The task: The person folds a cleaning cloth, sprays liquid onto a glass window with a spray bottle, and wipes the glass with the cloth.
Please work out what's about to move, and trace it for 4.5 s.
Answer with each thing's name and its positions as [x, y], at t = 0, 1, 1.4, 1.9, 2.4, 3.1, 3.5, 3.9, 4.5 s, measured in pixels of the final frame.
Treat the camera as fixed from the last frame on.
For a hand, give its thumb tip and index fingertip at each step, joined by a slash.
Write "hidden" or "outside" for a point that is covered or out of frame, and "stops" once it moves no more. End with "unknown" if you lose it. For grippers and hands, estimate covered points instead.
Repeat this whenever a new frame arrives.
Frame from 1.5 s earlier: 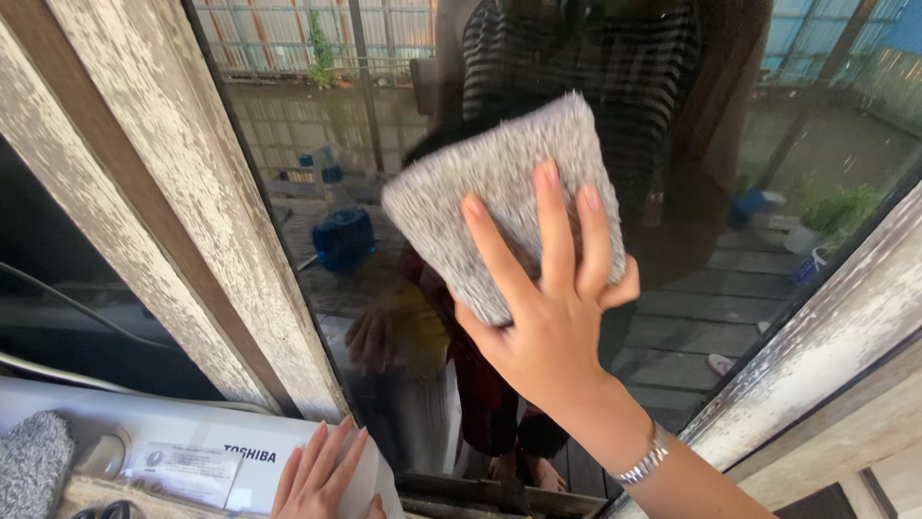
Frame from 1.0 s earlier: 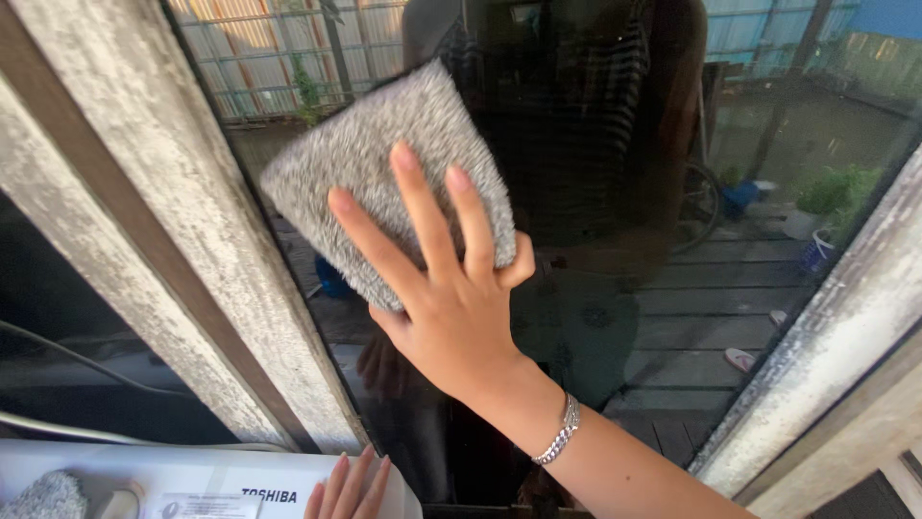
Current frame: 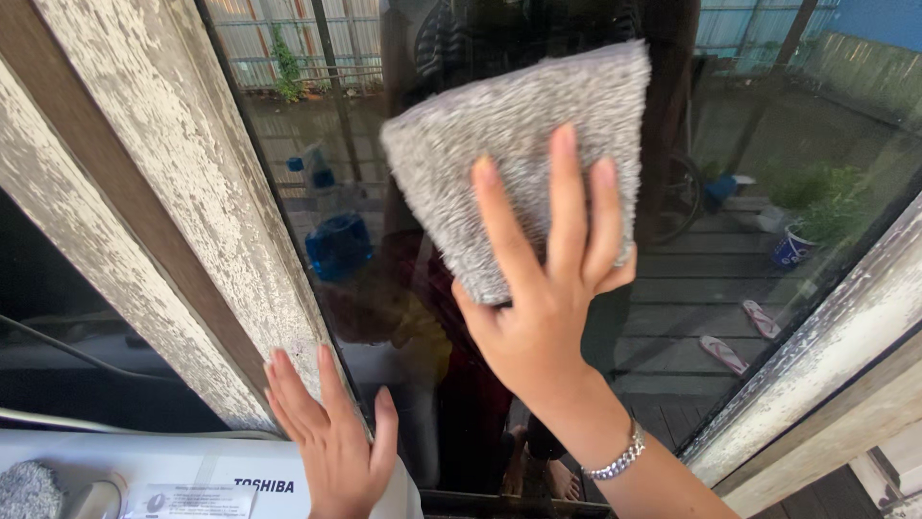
folded grey microfiber cloth: [521, 161] [449, 206] [446, 264] [672, 168] [427, 245] [687, 171] [484, 163] [477, 300] [689, 197]
left hand: [385, 394]/[320, 349] [385, 375]/[327, 331] [382, 373]/[328, 329] [376, 370]/[324, 327] stops
right hand: [457, 259]/[487, 175] [402, 289]/[409, 230] [463, 316]/[415, 296] [590, 253]/[660, 169] [405, 304]/[393, 259] [626, 252]/[676, 179] [453, 231]/[476, 165] [484, 350]/[453, 316] [598, 260]/[687, 188]

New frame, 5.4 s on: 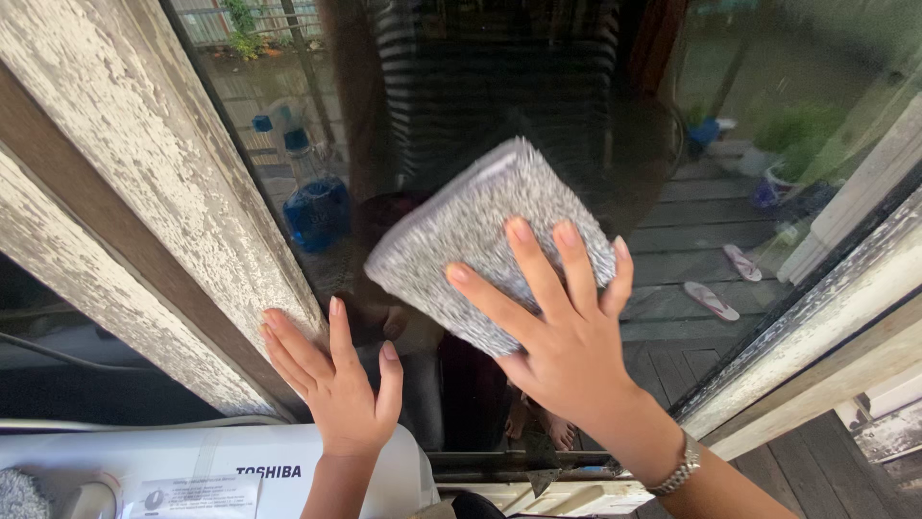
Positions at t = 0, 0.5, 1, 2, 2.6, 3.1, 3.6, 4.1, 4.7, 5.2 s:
folded grey microfiber cloth: [493, 248] [707, 244] [717, 167] [644, 252] [797, 172] [616, 127] [468, 225] [619, 232] [675, 178] [519, 277]
right hand: [492, 317]/[460, 272] [660, 315]/[675, 265] [607, 227]/[711, 175] [602, 322]/[613, 265] [680, 253]/[765, 193] [512, 227]/[592, 133] [450, 312]/[428, 255] [556, 307]/[584, 245] [581, 243]/[673, 198] [532, 326]/[499, 299]

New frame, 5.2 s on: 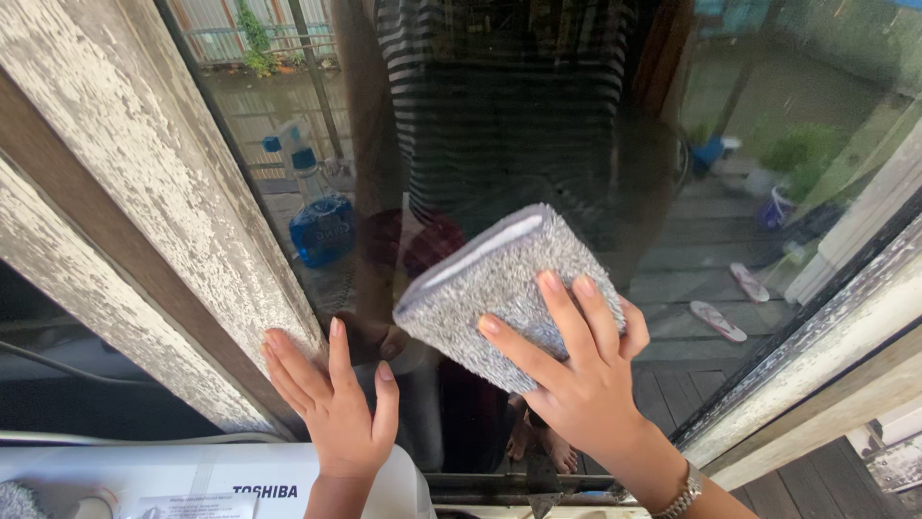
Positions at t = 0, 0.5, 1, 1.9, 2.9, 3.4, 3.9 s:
folded grey microfiber cloth: [511, 300] [575, 325] [525, 300] [614, 339] [540, 224] [567, 262] [700, 250]
right hand: [524, 348]/[491, 322] [566, 370]/[557, 342] [512, 376]/[505, 317] [637, 398]/[602, 359] [482, 324]/[504, 237] [523, 349]/[553, 269] [579, 307]/[689, 240]

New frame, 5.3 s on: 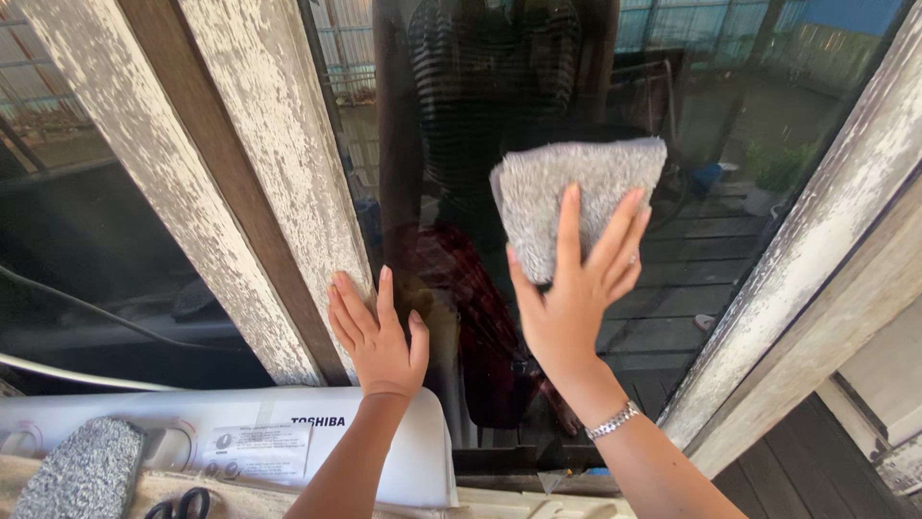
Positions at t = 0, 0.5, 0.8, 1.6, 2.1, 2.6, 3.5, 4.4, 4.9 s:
folded grey microfiber cloth: [573, 202] [519, 251] [579, 214] [470, 288] [486, 298] [480, 299] [478, 303] [475, 326] [437, 262]
left hand: [410, 315]/[383, 271] [411, 316]/[381, 273] [415, 315]/[375, 273] [412, 316]/[374, 273] [420, 315]/[380, 269] [442, 317]/[369, 273] [440, 314]/[371, 273] [390, 307]/[338, 274] [415, 315]/[339, 276]
right hand: [511, 253]/[564, 192] [515, 319]/[504, 258] [546, 286]/[567, 221] [478, 350]/[460, 294] [497, 354]/[469, 303] [492, 350]/[467, 304] [486, 277]/[454, 324] [463, 304]/[434, 340] [444, 242]/[404, 253]

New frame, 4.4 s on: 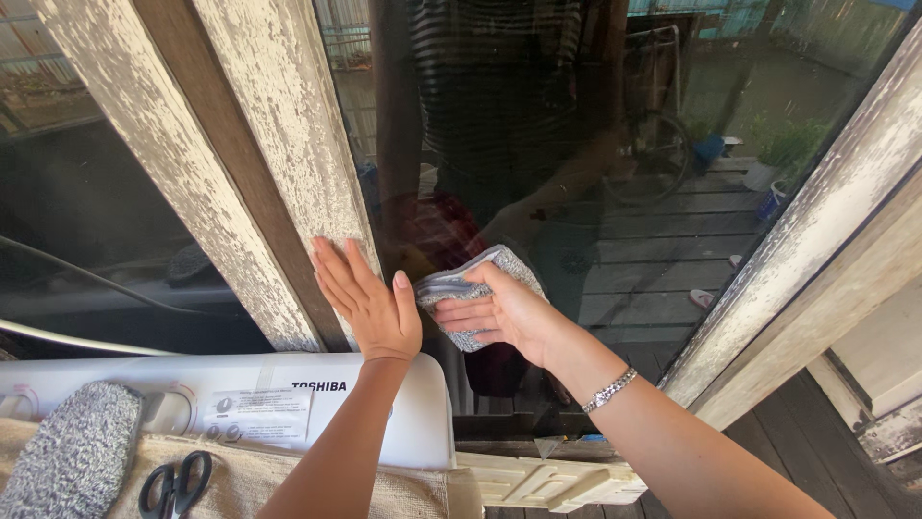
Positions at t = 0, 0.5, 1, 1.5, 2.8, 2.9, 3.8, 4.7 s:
folded grey microfiber cloth: [483, 296] [448, 228] [450, 190] [484, 305] [525, 291] [525, 298] [540, 278] [573, 228]
left hand: [397, 274]/[344, 239] [422, 282]/[345, 241] [413, 278]/[349, 242] [399, 275]/[344, 238] stops
right hand: [472, 273]/[440, 309] [456, 206]/[412, 218] [468, 166]/[405, 182] [486, 290]/[469, 300] [544, 288]/[516, 277] [541, 295]/[516, 289] [554, 242]/[507, 280] [592, 188]/[542, 221]

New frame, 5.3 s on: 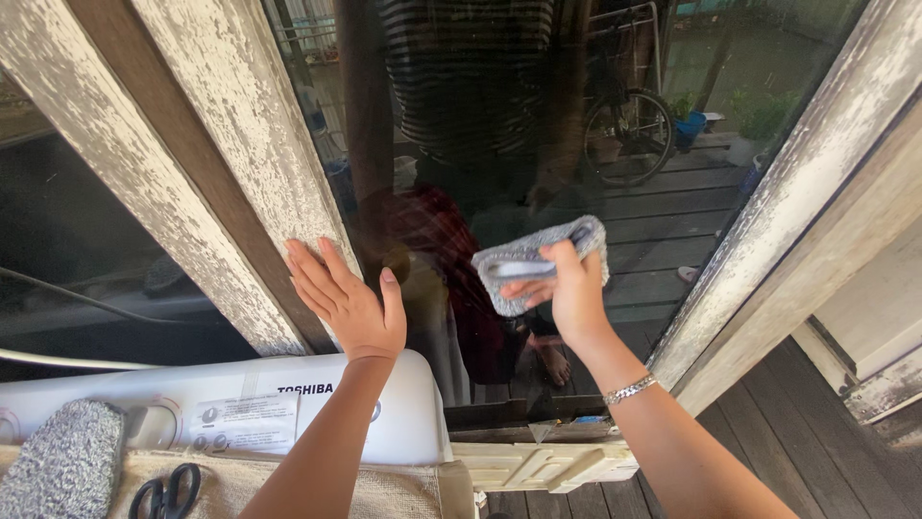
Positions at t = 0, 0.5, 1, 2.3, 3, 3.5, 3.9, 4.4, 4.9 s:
folded grey microfiber cloth: [540, 265] [557, 322] [600, 298] [632, 287] [600, 261] [536, 232] [493, 277] [515, 315] [466, 316]
right hand: [552, 243]/[536, 258] [566, 301]/[551, 315] [625, 274]/[582, 293] [653, 265]/[615, 283] [619, 233]/[581, 261] [556, 203]/[502, 230] [507, 253]/[460, 270] [525, 290]/[496, 303] [467, 294]/[438, 309]

